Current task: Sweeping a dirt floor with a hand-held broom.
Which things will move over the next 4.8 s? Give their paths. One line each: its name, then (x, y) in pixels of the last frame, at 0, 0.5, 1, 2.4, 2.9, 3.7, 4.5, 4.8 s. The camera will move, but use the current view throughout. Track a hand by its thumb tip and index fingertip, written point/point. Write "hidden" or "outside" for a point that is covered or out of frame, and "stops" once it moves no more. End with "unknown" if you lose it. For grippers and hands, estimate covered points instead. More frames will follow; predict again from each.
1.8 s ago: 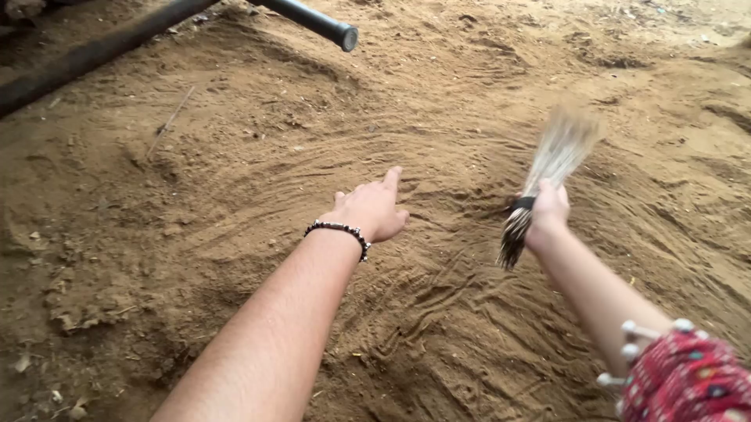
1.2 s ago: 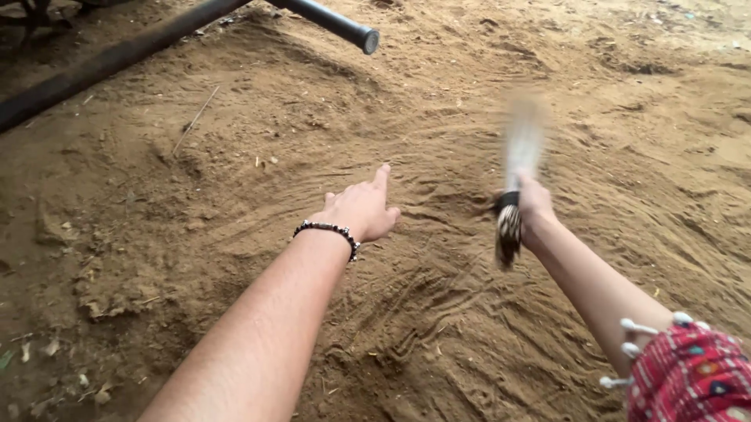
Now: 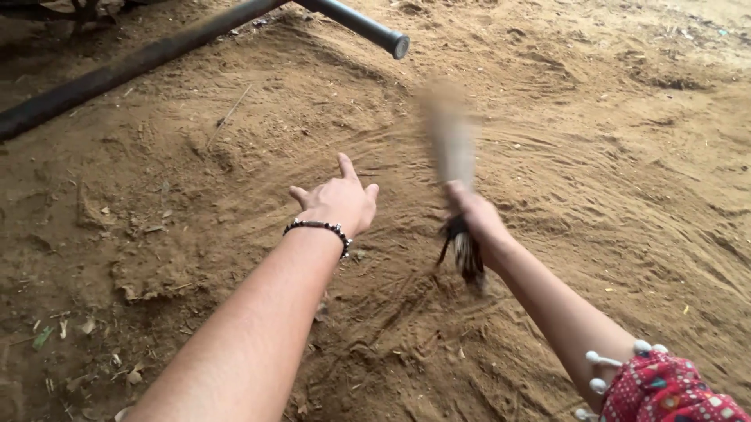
straw hand broom: (455, 176) (365, 237) (378, 224) (578, 230) (544, 237) (587, 224) (644, 273) (546, 218)
left hand: (372, 187)/(338, 151) (355, 197)/(321, 167) (347, 191)/(313, 158) (568, 241)/(537, 210) (534, 233)/(507, 206) (499, 224)/(471, 197) (481, 210)/(455, 185) (475, 208)/(446, 182)
right hand: (449, 189)/(442, 207) (391, 244)/(403, 264) (383, 251)/(395, 268) (575, 244)/(556, 249) (519, 249)/(506, 254) (556, 233)/(557, 246) (611, 249)/(585, 255) (534, 229)/(515, 243)

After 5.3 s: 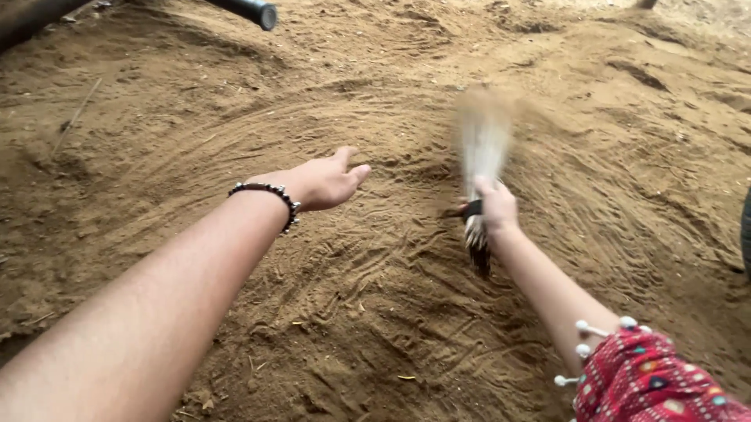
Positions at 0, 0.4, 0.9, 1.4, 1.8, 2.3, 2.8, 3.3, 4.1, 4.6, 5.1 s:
straw hand broom: (482, 173) (600, 187) (603, 161) (454, 144) (440, 155) (440, 153) (379, 140) (279, 175) (325, 153) (93, 168) (165, 302)
left hand: (366, 167)/(350, 149) (373, 176)/(356, 143) (361, 161)/(339, 126) (364, 159)/(344, 128) (337, 159)/(309, 128) (316, 160)/(288, 128) (292, 160)/(260, 129) (234, 175)/(202, 144) (184, 214)/(158, 198) (121, 194)/(128, 218) (86, 352)/(90, 328)
right hand: (481, 179)/(476, 178) (545, 166)/(542, 170) (571, 151)/(552, 156) (463, 154)/(458, 162) (440, 164)/(434, 179) (427, 159)/(421, 168) (370, 141)/(367, 157) (306, 192)/(313, 202) (322, 159)/(316, 176) (118, 187)/(108, 212) (225, 116)/(194, 72)

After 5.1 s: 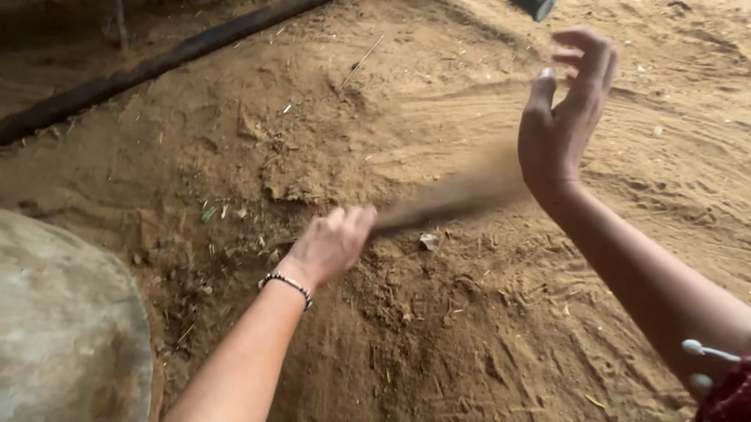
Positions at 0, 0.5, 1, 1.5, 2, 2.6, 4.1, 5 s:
straw hand broom: (411, 213) (352, 186) (376, 203) (462, 308) (452, 263) (499, 247) (335, 228) (393, 280)
left hand: (355, 223)/(363, 208) (328, 229)/(314, 225) (351, 230)/(338, 222) (397, 267)/(399, 262) (402, 242)/(397, 238) (466, 240)/(446, 240) (300, 257)/(292, 248) (413, 246)/(435, 250)
right hand: (547, 86)/(552, 46) (542, 106)/(549, 60) (548, 116)/(557, 73) (545, 117)/(560, 70) (552, 119)/(571, 71) (555, 125)/(573, 76) (500, 137)/(513, 89) (428, 254)/(412, 245)

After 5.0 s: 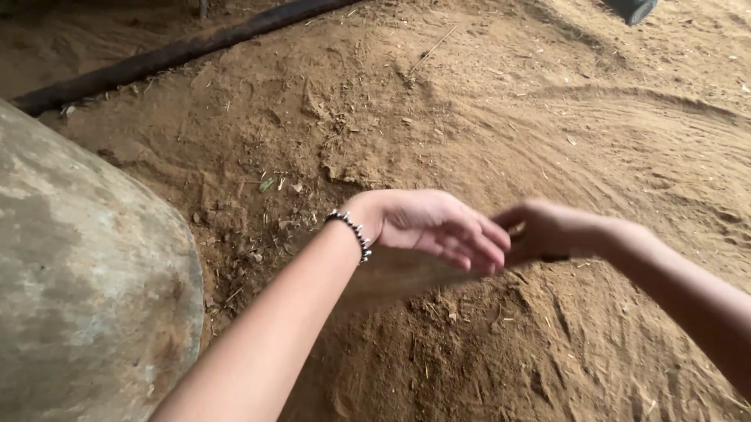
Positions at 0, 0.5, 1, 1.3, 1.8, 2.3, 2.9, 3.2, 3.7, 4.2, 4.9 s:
straw hand broom: (452, 267) (414, 257) (386, 204) (341, 241) (348, 212) (343, 219) (340, 323) (354, 150) (338, 287) (361, 234) (385, 155)
left hand: (485, 234)/(504, 242) (313, 163)/(308, 158) (268, 165)/(262, 139) (210, 204)/(195, 194) (210, 222)/(192, 166) (232, 227)/(215, 175) (238, 221)/(228, 175) (234, 224)/(222, 176) (229, 196)/(208, 160) (235, 197)/(218, 166) (234, 184)/(207, 162)
right hand: (493, 245)/(475, 234) (446, 244)/(459, 243) (417, 216)/(394, 203) (387, 215)/(355, 225) (383, 194)/(378, 182) (354, 209)/(357, 205) (359, 305)/(360, 298) (396, 151)/(409, 140) (351, 258)/(367, 254) (382, 221)/(384, 214) (409, 159)/(424, 166)

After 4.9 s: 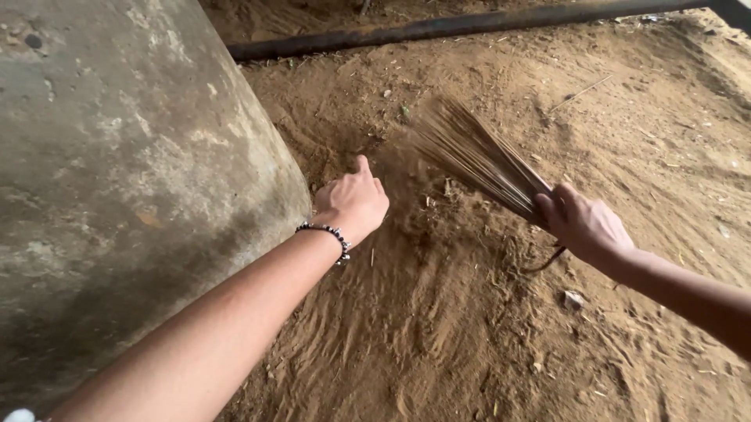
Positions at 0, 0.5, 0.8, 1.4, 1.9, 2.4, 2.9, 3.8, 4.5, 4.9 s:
straw hand broom: (516, 190) (433, 274) (490, 184) (516, 229) (581, 206) (605, 233) (632, 279) (658, 288) (629, 281) (671, 258)
left hand: (373, 178)/(353, 151) (380, 164)/(351, 137) (384, 172)/(353, 142) (405, 175)/(377, 145) (411, 181)/(392, 146) (425, 209)/(416, 184) (408, 188)/(404, 149) (469, 182)/(451, 207) (447, 172)/(432, 194) (451, 173)/(433, 205)
right hand: (544, 201)/(554, 212) (469, 272)/(461, 245) (526, 187)/(521, 169) (557, 241)/(565, 242) (625, 225)/(620, 235) (644, 245)/(644, 264) (678, 282)/(693, 300) (701, 309)/(719, 333) (672, 271)/(663, 290) (687, 268)/(693, 299)

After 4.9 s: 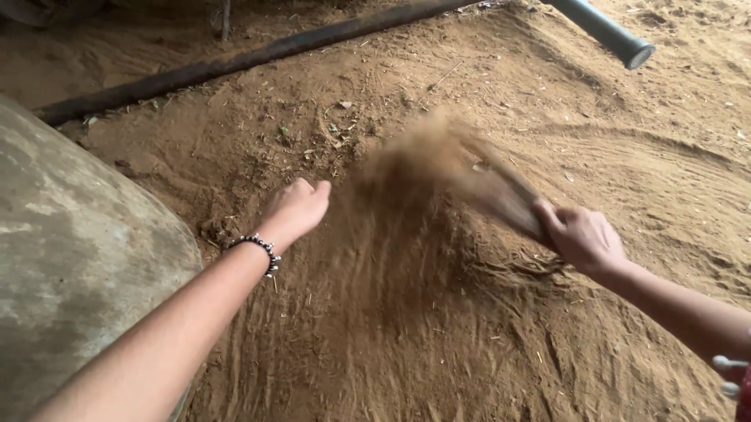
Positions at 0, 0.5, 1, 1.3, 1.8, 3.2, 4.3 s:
straw hand broom: (522, 211) (400, 176) (367, 195) (402, 281) (327, 196) (411, 254) (398, 149)
left hand: (322, 181)/(313, 216) (422, 188)/(397, 202) (328, 220)/(356, 179) (362, 264)/(410, 269) (315, 221)/(308, 180) (372, 252)/(403, 223) (373, 161)/(375, 181)
right hand: (533, 216)/(547, 241) (425, 191)/(401, 201) (511, 132)/(512, 106) (528, 150)/(531, 110) (527, 156)/(532, 111) (509, 162)/(500, 122) (379, 145)/(373, 169)

